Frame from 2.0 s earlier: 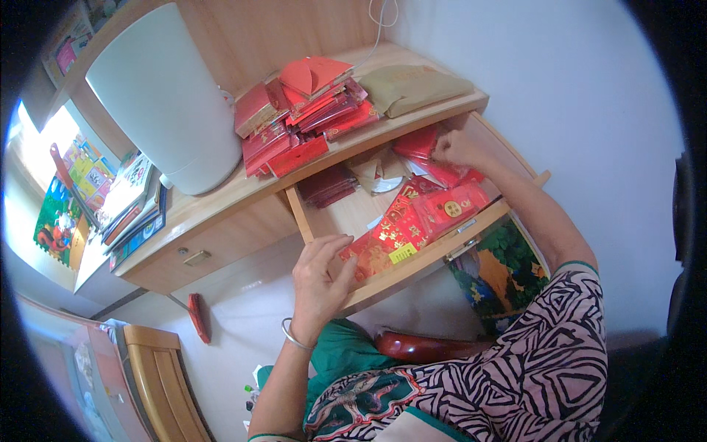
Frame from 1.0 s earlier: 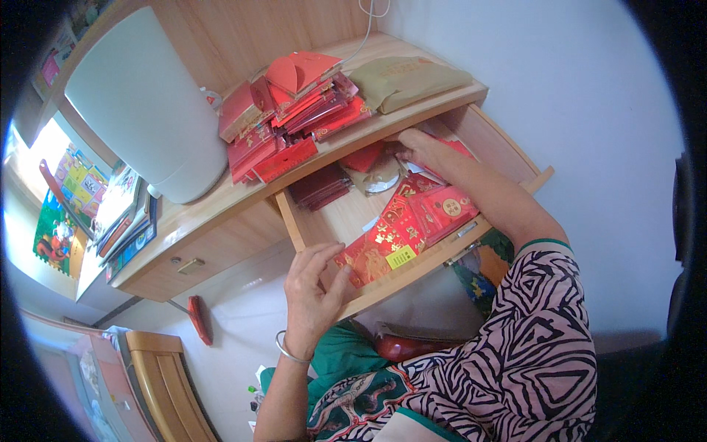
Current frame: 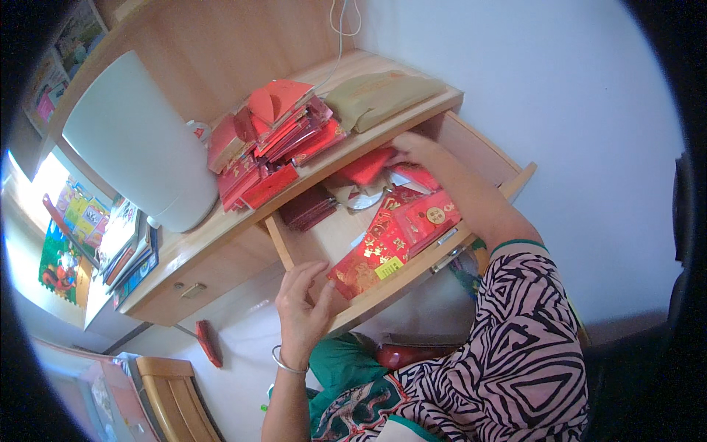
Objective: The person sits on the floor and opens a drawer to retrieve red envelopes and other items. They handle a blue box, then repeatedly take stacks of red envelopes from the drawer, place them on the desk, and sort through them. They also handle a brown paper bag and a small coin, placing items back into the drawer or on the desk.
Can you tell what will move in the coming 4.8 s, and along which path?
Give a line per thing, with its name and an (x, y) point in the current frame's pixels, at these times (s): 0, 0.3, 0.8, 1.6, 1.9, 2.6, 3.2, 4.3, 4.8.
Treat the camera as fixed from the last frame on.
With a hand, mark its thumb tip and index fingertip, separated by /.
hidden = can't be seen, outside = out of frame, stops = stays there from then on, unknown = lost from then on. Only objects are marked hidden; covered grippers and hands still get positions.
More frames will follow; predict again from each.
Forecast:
stack of bright red envelope packs: (411, 175) (419, 158) (413, 166) (381, 178) (306, 118) (263, 107) stops
white envelope: hidden hidden hidden hidden (375, 180) (375, 180) (398, 153) (364, 194) (308, 238)
left hand: (329, 283)/(323, 266) (330, 283)/(324, 264) (332, 283)/(325, 265) (338, 275)/(331, 259) (340, 275)/(333, 259) (337, 278)/(330, 263) (335, 280)/(328, 264) (334, 276)/(319, 255) (302, 263)/(307, 260)
right hand: (377, 141)/(369, 140) (417, 138)/(415, 126) (397, 170)/(412, 149) (414, 178)/(409, 162) (336, 107)/(327, 73) (288, 65)/(291, 74) (404, 180)/(413, 163) (396, 190)/(400, 189) (396, 165)/(394, 155)

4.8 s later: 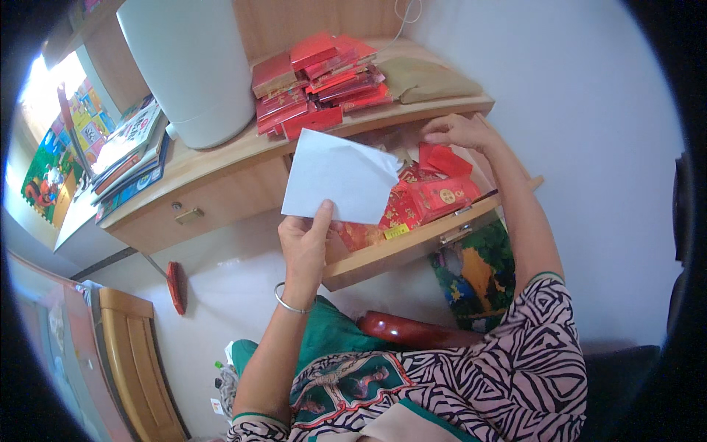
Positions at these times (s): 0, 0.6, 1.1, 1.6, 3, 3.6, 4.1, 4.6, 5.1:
white envelope: (340, 179) (355, 185) (358, 187) (352, 185) (319, 189) (404, 75) (414, 84) stops
red envelopes with one large gold character: (444, 159) (442, 153) (432, 151) (437, 143) (321, 190) (399, 68) (397, 75) stops
brown paper bag with orange logo: (395, 146) (395, 146) (395, 146) (395, 146) (395, 146) (395, 146) (395, 146) (389, 157) (383, 160)
left hand: (328, 202)/(331, 202) (341, 213)/(341, 213) (341, 214)/(339, 215) (340, 213)/(339, 209) (317, 200)/(312, 183) (366, 239)/(361, 218) stops
right hand: (426, 143)/(424, 135) (449, 160)/(455, 156) (432, 173)/(435, 147) (440, 142)/(442, 140) (362, 187)/(351, 168) (407, 61)/(414, 61) (398, 171)/(399, 164) (408, 148)/(408, 144) (378, 118)/(383, 114)

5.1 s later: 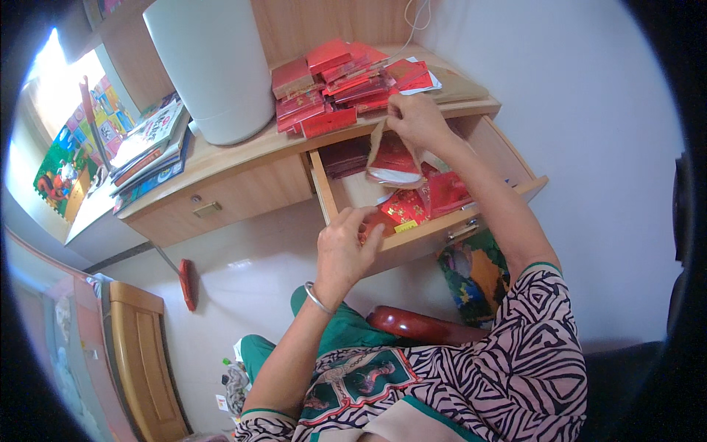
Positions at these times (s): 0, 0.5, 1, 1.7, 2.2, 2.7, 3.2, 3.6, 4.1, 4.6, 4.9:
brown paper bag with orange logo: (393, 157) (365, 191) (244, 343) (183, 390) (183, 365) (198, 328) (181, 309) (190, 298) (212, 322) (235, 312) (241, 310)
left hand: (380, 228)/(373, 213) (350, 229)/(346, 220) (259, 278)/(279, 243) (220, 296)/(205, 284) (185, 307)/(186, 292) (196, 298)/(196, 273) (192, 302)/(202, 266) (201, 301)/(211, 269) (195, 304)/(198, 290) (193, 330)/(209, 295) (195, 294)/(214, 260)
right hand: (390, 119)/(394, 115) (380, 129)/(386, 124) (295, 211)/(291, 210) (189, 343)/(178, 333) (239, 370)/(223, 361) (254, 357)/(242, 353) (238, 341)/(219, 341) (230, 325)/(217, 323) (261, 366)/(257, 365) (262, 318)/(254, 258) (283, 323)/(270, 316)

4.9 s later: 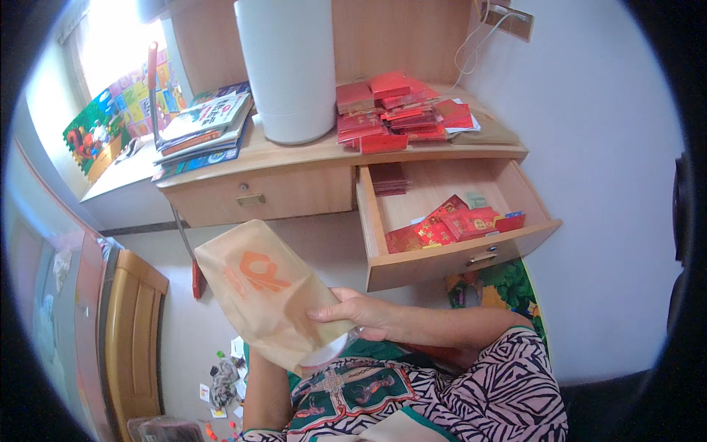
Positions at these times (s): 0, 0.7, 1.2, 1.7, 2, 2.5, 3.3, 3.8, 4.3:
brown paper bag with orange logo: (271, 294) (501, 123) (491, 123) stops
stack of maroon envelope packs: (388, 179) (388, 179) (388, 179) (388, 179) (382, 184) (378, 186) (454, 206) (362, 249) (269, 309)
left hand: (229, 272)/(252, 246) (371, 277)/(374, 251) (386, 274)/(392, 259) stops
right hand: (309, 309)/(294, 305) (516, 136)/(512, 135) (514, 136)/(517, 137) (398, 178)/(404, 187) (385, 168)/(390, 176) (383, 172)/(379, 173) (480, 204)/(470, 206) (389, 299)/(389, 236) (381, 221)/(386, 206)

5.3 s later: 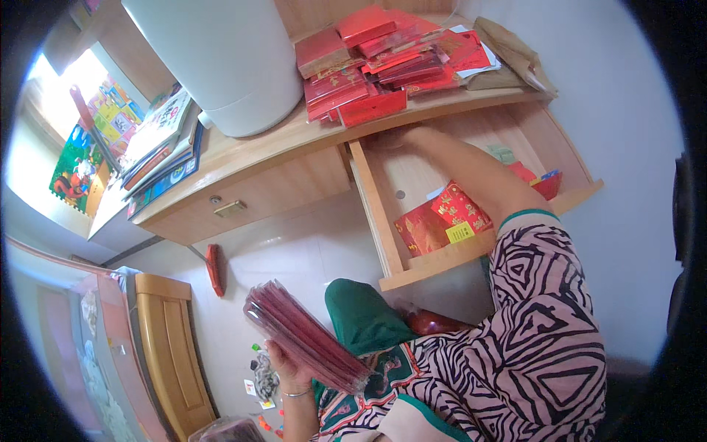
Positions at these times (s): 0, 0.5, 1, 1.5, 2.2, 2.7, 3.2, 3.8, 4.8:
stack of maroon envelope packs: (306, 337) (279, 357) (278, 359) (277, 353) (277, 360) (282, 365) (270, 355) (282, 345) (275, 312)
red envelope with gold lettering: hidden hidden (379, 136) (376, 140) (425, 161) (439, 154) (447, 165) stops
small silver keys: hidden hidden hidden hidden hidden hidden (383, 213) (383, 213) (395, 206)
left hand: (257, 342)/(282, 317) (265, 348)/(278, 317) (264, 352)/(274, 322) (267, 346)/(275, 317) (264, 357)/(273, 327) (266, 364)/(277, 332) (258, 353)/(271, 319) (266, 340)/(284, 308) (239, 312)/(269, 292)
right hand: (369, 145)/(375, 134) (371, 143)/(375, 136) (368, 140)/(371, 136) (362, 136)/(363, 135) (414, 156)/(411, 155) (429, 148)/(424, 143) (433, 153)/(428, 133) (403, 203)/(398, 194) (405, 202)/(407, 193)

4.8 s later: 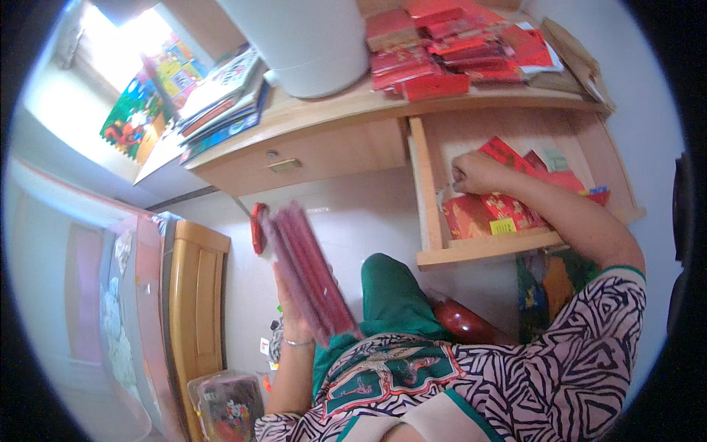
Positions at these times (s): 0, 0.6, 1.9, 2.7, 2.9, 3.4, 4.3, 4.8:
stack of maroon envelope packs: (309, 272) (264, 135) (221, 77) stops
small silver keys: (447, 191) (449, 195) hidden (437, 205) (441, 191) (441, 174) (414, 189) (383, 170)
small silver coin: hidden hidden hidden hidden hidden hidden (398, 226) (373, 252)
left hand: (274, 264)/(308, 250) (227, 130)/(244, 125) (185, 85)/(176, 88) (292, 216)/(290, 194) (322, 223)/(323, 198) (377, 211)/(406, 202) (349, 218)/(394, 199) (332, 246)/(361, 229)
right hand: (457, 189)/(460, 180) (459, 196)/(460, 184) (456, 190)/(457, 187) (444, 209)/(439, 195) (445, 196)/(445, 189) (445, 175)/(448, 177) (428, 183)/(431, 177) (389, 165)/(389, 160)

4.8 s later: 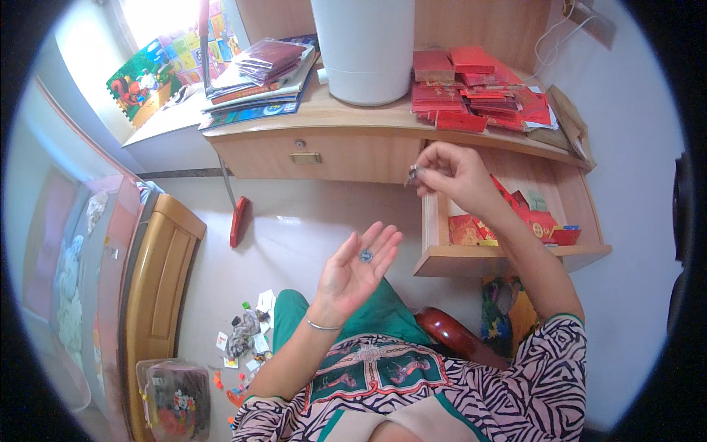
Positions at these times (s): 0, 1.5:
red envelope with gold lettering: (504, 193) (486, 189)
small silver coin: (366, 255) (334, 274)
left hand: (351, 232)/(378, 223) (321, 254)/(340, 245)
right hand: (420, 171)/(418, 168) (483, 210)/(492, 190)

